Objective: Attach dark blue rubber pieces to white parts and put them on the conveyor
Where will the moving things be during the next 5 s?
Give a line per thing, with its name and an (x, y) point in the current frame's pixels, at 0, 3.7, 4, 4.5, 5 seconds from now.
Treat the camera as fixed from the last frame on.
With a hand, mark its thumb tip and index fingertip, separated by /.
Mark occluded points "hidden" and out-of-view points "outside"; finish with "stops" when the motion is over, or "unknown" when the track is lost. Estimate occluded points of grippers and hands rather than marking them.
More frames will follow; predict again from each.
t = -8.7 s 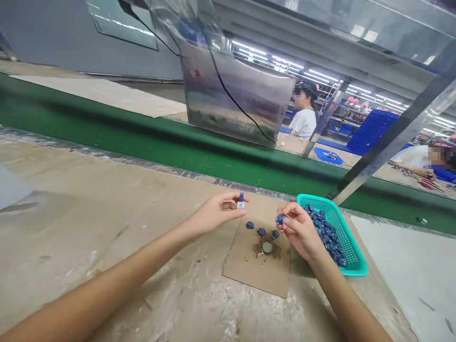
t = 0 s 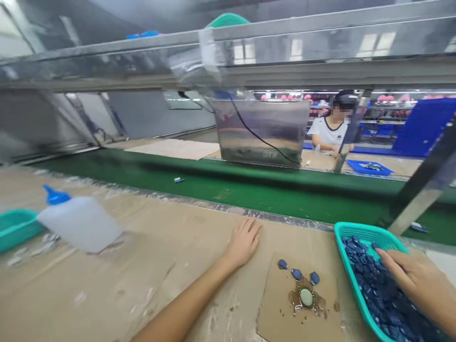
white and blue plastic part: (178, 180) hidden (227, 189) (269, 247) (277, 257)
dark blue rubber piece: hidden hidden hidden (350, 254) (305, 297)
left hand: (254, 235)/(258, 225) (227, 190)/(230, 185) (230, 189)/(231, 187) (271, 249)/(277, 240) (282, 267)/(285, 255)
right hand: (377, 258)/(383, 275) (363, 255)/(358, 252) (362, 257)/(363, 257) (357, 256)/(355, 251) (312, 297)/(304, 306)

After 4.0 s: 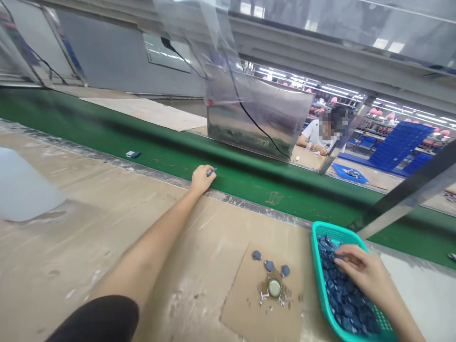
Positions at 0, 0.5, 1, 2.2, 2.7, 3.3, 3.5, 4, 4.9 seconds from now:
white and blue plastic part: (211, 172) (245, 268) (243, 278) (258, 329) outside (338, 334) (276, 206) (286, 212) (286, 212)
dark blue rubber piece: hidden (328, 256) (276, 290) (274, 300) outside (286, 283) (269, 198) hidden hidden
white and blue plastic part: (133, 154) (133, 154) (133, 154) (133, 154) (133, 154) (133, 154) (133, 154) (171, 181) (254, 238)
left hand: (215, 173)/(216, 170) (251, 242)/(259, 234) (260, 262)/(265, 249) (265, 305)/(272, 293) (275, 340)/outside (273, 280)/(283, 269) (265, 204)/(268, 197) (206, 181)/(207, 178) (253, 240)/(260, 226)
right hand: (336, 257)/(336, 256) (335, 259)/(333, 253) (283, 291)/(274, 299) (276, 306)/(300, 317) outside/(285, 308) (293, 312)/(296, 265) (343, 284)/(328, 260) (354, 286)/(337, 282) (354, 249)/(349, 242)

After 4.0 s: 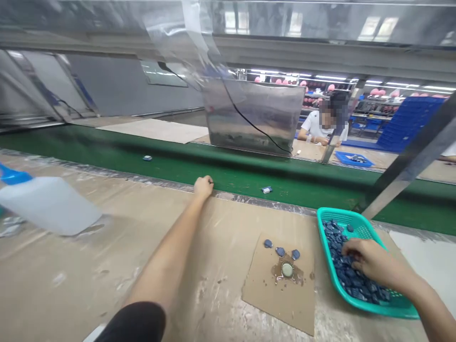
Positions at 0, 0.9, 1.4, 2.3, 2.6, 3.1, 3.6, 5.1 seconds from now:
white and blue plastic part: (184, 188) (256, 221) (260, 245) (263, 259) (264, 266) (267, 277) (272, 322) (325, 204)
dark blue rubber piece: hidden (350, 225) (306, 257) (286, 265) (292, 261) (286, 274) (295, 312) hidden
white and blue plastic part: (147, 158) (147, 158) (147, 158) (147, 158) (147, 158) (147, 158) (147, 158) (216, 170)
left hand: (213, 183)/(214, 181) (259, 226)/(265, 215) (267, 252)/(276, 239) (272, 267)/(274, 258) (277, 274)/(279, 261) (275, 277)/(282, 271) (281, 304)/(295, 304) (220, 173)/(220, 171)
right hand: (359, 259)/(343, 258) (353, 224)/(349, 219) (307, 258)/(306, 257) (293, 267)/(291, 284) (295, 264)/(314, 267) (288, 280)/(309, 289) (302, 327)/(292, 277) (344, 224)/(338, 222)

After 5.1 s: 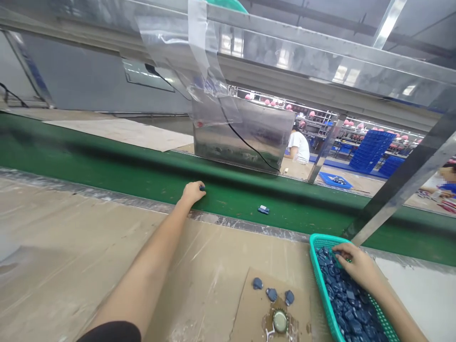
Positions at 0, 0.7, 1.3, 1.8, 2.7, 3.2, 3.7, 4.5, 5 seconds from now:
white squeeze bottle with blue nozzle: (1, 315) (1, 315) (1, 315) (1, 315) (1, 315) (1, 315) hidden outside outside
white and blue plastic part: (202, 188) (286, 311) outside outside (264, 215) (385, 276) stops
dark blue rubber piece: hidden (283, 320) (313, 300) (300, 317) (262, 207) hidden hidden hidden hidden
left hand: (206, 192)/(206, 189) (275, 274)/(281, 253) (287, 317)/(290, 296) (288, 329)/(292, 311) (261, 214)/(263, 208) unknown
right hand: (339, 254)/(333, 252) (295, 326)/(282, 330) (319, 306)/(339, 302) (303, 327)/(330, 330) (313, 274)/(310, 251) (323, 272)/(317, 262) (333, 268)/(327, 262) (362, 254)/(355, 246) (374, 256)/(364, 246)

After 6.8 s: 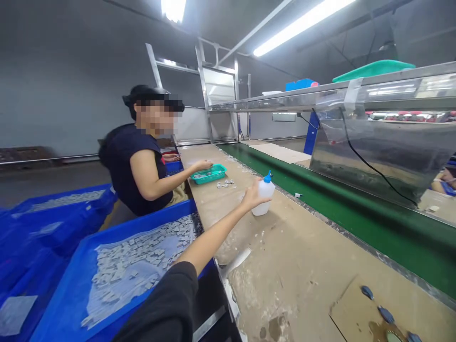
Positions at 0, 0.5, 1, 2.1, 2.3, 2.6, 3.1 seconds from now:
white squeeze bottle with blue nozzle: (263, 196) (256, 189) stops
white and blue plastic part: (297, 196) (297, 196) hidden (372, 244) (390, 264) (407, 286) (408, 292)
dark blue rubber piece: hidden hidden hidden (406, 329) (427, 316) (439, 310) (422, 307)
left hand: (270, 200)/(261, 180) (267, 199)/(259, 182) (321, 200)/(319, 197) (376, 257)/(372, 245) (393, 285)/(392, 269) (411, 313)/(411, 297) (409, 310)/(416, 305)

